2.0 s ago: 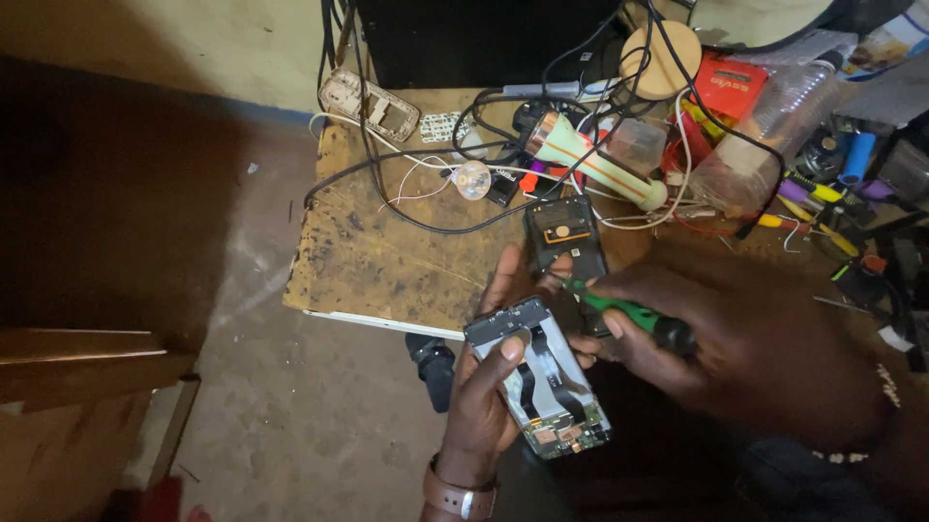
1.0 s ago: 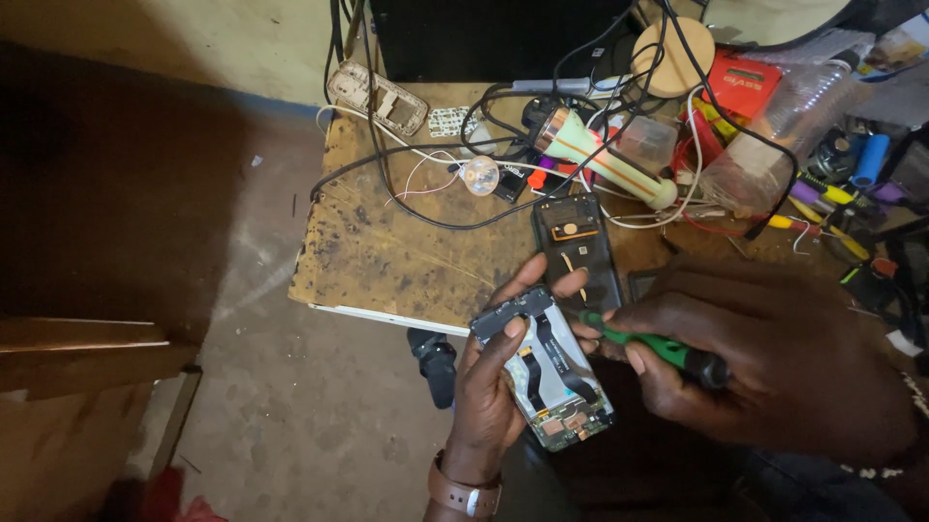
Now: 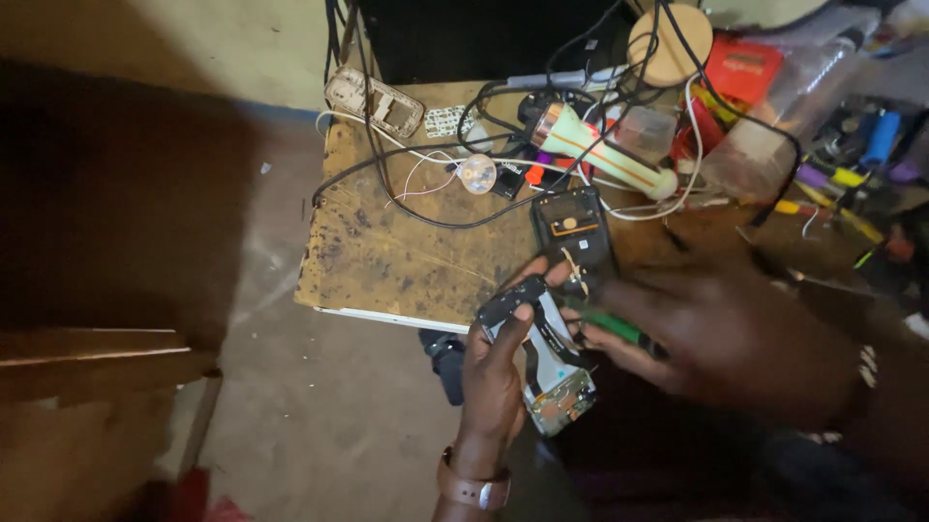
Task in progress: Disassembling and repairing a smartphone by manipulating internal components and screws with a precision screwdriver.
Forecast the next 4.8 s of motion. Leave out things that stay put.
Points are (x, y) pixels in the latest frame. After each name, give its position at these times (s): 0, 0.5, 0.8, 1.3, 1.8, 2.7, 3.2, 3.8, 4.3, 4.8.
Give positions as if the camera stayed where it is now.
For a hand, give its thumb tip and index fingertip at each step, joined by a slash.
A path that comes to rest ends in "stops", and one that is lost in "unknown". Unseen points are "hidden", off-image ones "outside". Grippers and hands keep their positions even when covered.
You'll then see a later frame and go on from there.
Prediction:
green precision screwdriver: (610, 325) (600, 295) (600, 293) (599, 289) (601, 275) (578, 295) (583, 295) (590, 295) (599, 291) (624, 274)
right hand: (592, 341)/(595, 315) (572, 298)/(567, 267) (579, 307)/(582, 264) (594, 313)/(558, 267) (585, 296)/(578, 263) (565, 319)/(556, 273) (565, 330)/(532, 278) (576, 312)/(550, 274) (586, 326)/(548, 267) (581, 283)/(567, 218)

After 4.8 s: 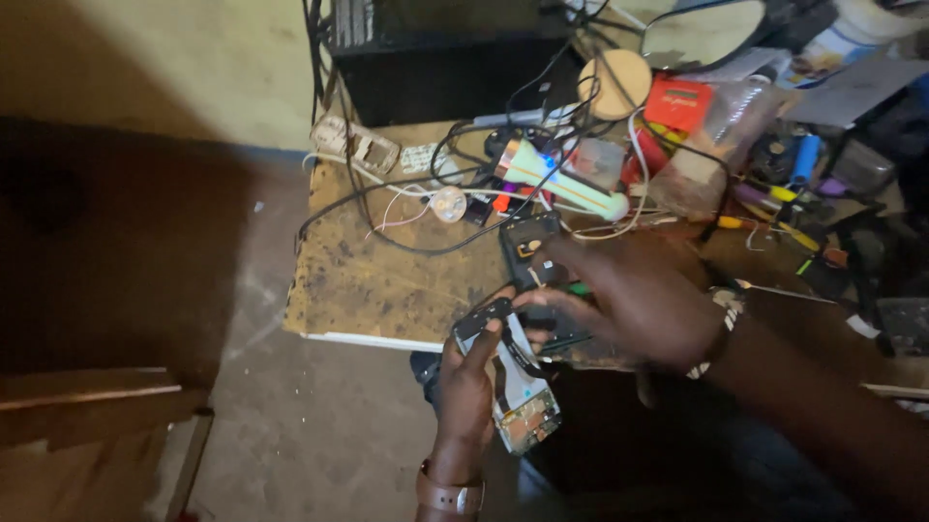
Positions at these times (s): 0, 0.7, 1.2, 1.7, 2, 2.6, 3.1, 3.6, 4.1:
opened smartphone with exposed circuitry: (508, 376) (485, 343) (481, 348) (484, 350) (498, 361) (518, 372) stops
green precision screwdriver: (576, 290) (642, 258) (587, 292) (581, 296) (628, 268) (600, 291) stops
left hand: (500, 320)/(510, 287) (415, 321)/(446, 264) (419, 323)/(450, 268) (422, 323)/(458, 268) (428, 323)/(485, 276) (449, 323)/(516, 286) stops
right hand: (538, 300)/(525, 243) (622, 273)/(619, 274) (583, 306)/(560, 291) (576, 310)/(555, 292) (623, 276)/(600, 271) (594, 312)/(570, 281) stops

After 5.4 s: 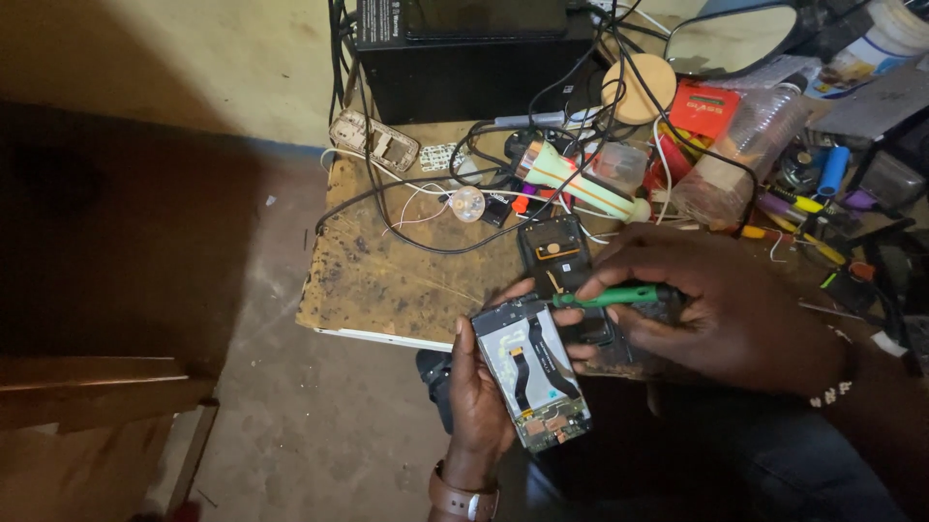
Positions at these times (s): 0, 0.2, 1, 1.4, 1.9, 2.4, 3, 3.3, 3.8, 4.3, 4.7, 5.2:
green precision screwdriver: (617, 296) (620, 291) (619, 282) (614, 284) (612, 298) (609, 311) (599, 315) (597, 320) (591, 318) (571, 310) (586, 309) (586, 309)
left hand: (463, 321)/(532, 283) (466, 322)/(530, 284) (445, 342)/(523, 274) (448, 340)/(525, 275) (459, 340)/(526, 275) (451, 330)/(507, 264) (455, 331)/(510, 265) (462, 333)/(513, 267) (471, 331)/(516, 269) stops
right hand: (606, 320)/(582, 293) (618, 317)/(592, 285) (612, 297)/(596, 269) (610, 305)/(595, 280) (606, 323)/(588, 290) (606, 336)/(589, 305) (591, 345)/(573, 311) (592, 340)/(571, 306) (578, 348)/(547, 300) (565, 305)/(564, 272) (562, 330)/(551, 276) (567, 343)/(552, 285)

